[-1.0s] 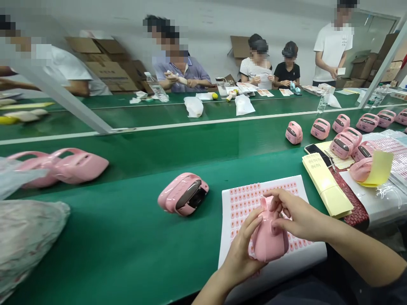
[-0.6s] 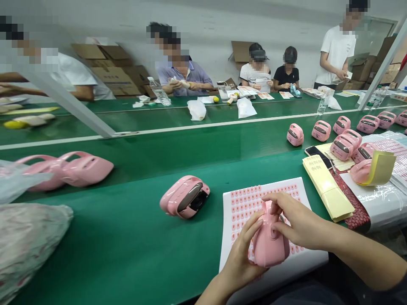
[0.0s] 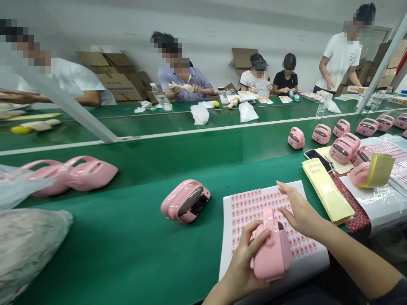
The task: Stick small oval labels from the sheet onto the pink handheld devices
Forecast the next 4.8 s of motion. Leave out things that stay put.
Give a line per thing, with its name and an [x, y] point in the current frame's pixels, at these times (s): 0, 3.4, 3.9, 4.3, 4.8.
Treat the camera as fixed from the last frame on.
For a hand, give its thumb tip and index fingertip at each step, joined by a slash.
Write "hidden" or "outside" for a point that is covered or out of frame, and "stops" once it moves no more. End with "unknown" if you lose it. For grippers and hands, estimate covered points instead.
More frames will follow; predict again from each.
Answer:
pink handheld device with handle: [271, 249] [275, 143] stops
pink handheld device with handle: [90, 175] [90, 175] [103, 166] [122, 155] [249, 193]
left hand: [274, 273]/[268, 232] [85, 185]/[83, 184] [109, 161]/[112, 162] [163, 180]/[164, 181] [261, 224]/[270, 211]

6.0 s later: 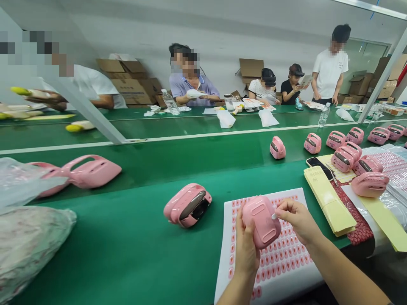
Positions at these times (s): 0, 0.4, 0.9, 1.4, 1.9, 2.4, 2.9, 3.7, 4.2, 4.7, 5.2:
pink handheld device with handle: [261, 221] [261, 221] [259, 221] [243, 222] [241, 227] [252, 229] [253, 230] [253, 232] [250, 233] [238, 235] [241, 237]
left hand: [250, 214]/[248, 204] [250, 214]/[247, 201] [249, 215]/[244, 202] [223, 220]/[234, 209] [224, 224]/[239, 211] [237, 228]/[247, 215] [239, 230]/[249, 215] [245, 228]/[253, 213] [231, 232]/[237, 219] [220, 234]/[230, 224] [228, 232]/[230, 223]
right hand: [273, 212]/[277, 215] [269, 215]/[273, 219] [267, 214]/[270, 218] [272, 284]/[260, 268] [266, 264]/[268, 243] [266, 226]/[278, 212] [268, 224]/[278, 215] [272, 233]/[276, 225] [280, 228]/[284, 207] [262, 296]/[250, 285] [272, 256]/[281, 227]

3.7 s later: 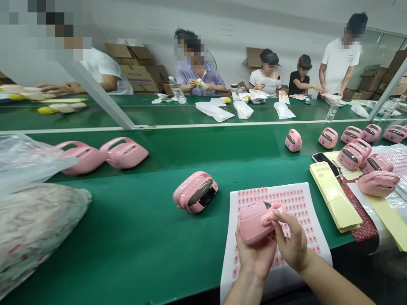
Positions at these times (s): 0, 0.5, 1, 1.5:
pink handheld device with handle: [259, 222] [255, 223] [243, 223] [246, 225]
left hand: [250, 218]/[258, 204] [236, 220]/[243, 208] [225, 222]/[236, 213] [234, 220]/[236, 211]
right hand: [278, 224]/[284, 216] [285, 220]/[290, 200] [266, 282]/[254, 271] [277, 245]/[286, 218]

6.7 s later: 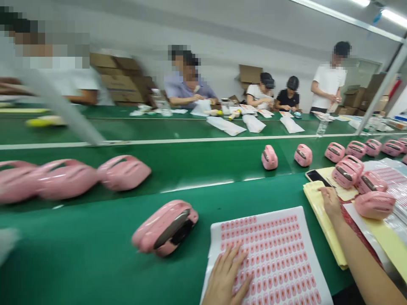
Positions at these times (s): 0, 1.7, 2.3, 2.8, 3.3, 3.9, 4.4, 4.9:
pink handheld device with handle: [124, 174] hidden [268, 237] [260, 280] [263, 254] stops
small white oval label: hidden hidden [298, 186] [281, 199] [276, 243] [269, 248] [267, 246] hidden
right hand: [322, 188]/[316, 190] [303, 200]/[300, 183] [286, 213]/[295, 186] [270, 231]/[278, 200] [277, 236]/[281, 238] [268, 242]/[273, 246] [270, 242]/[272, 249] [276, 242]/[274, 249]

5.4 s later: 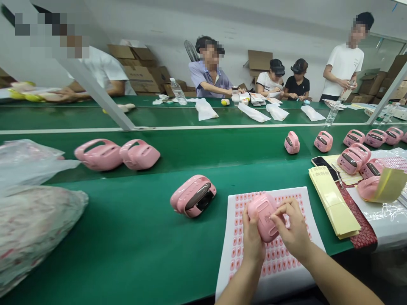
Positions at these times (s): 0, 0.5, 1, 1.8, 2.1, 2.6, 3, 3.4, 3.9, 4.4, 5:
pink handheld device with handle: [264, 217] [256, 220] [243, 224] [249, 229] stops
left hand: [255, 206]/[255, 200] [255, 219]/[249, 206] [223, 222]/[234, 211] [235, 227]/[248, 210] [236, 227]/[249, 213] [236, 228]/[248, 211] [234, 229]/[244, 212] [235, 230]/[247, 213] stops
right hand: [276, 212]/[274, 217] [275, 234]/[279, 208] [256, 292]/[242, 284] [262, 229]/[277, 209] [265, 224]/[278, 214] [265, 222]/[276, 215] [264, 227]/[275, 213] [265, 225]/[275, 213] [265, 224]/[274, 213] [262, 228]/[274, 214] [265, 224]/[275, 214]

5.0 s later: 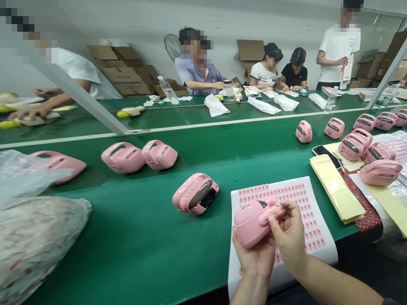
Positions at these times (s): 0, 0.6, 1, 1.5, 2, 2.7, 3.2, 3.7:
pink handheld device with handle: [256, 223] [251, 223] [231, 225] [242, 226] [277, 243] [277, 242] [272, 246] [253, 145]
left hand: [241, 224]/[252, 204] [234, 221]/[243, 206] [209, 229]/[224, 214] [235, 233]/[228, 213] [274, 267]/[267, 224] [275, 268]/[270, 227] [262, 282]/[248, 227] [148, 178]/[138, 177]
right hand: [269, 215]/[279, 205] [276, 213]/[286, 197] [261, 280]/[251, 267] [272, 243]/[280, 213] [281, 233]/[269, 195] [283, 230]/[266, 199] [276, 218]/[270, 199] [263, 145]/[267, 133]

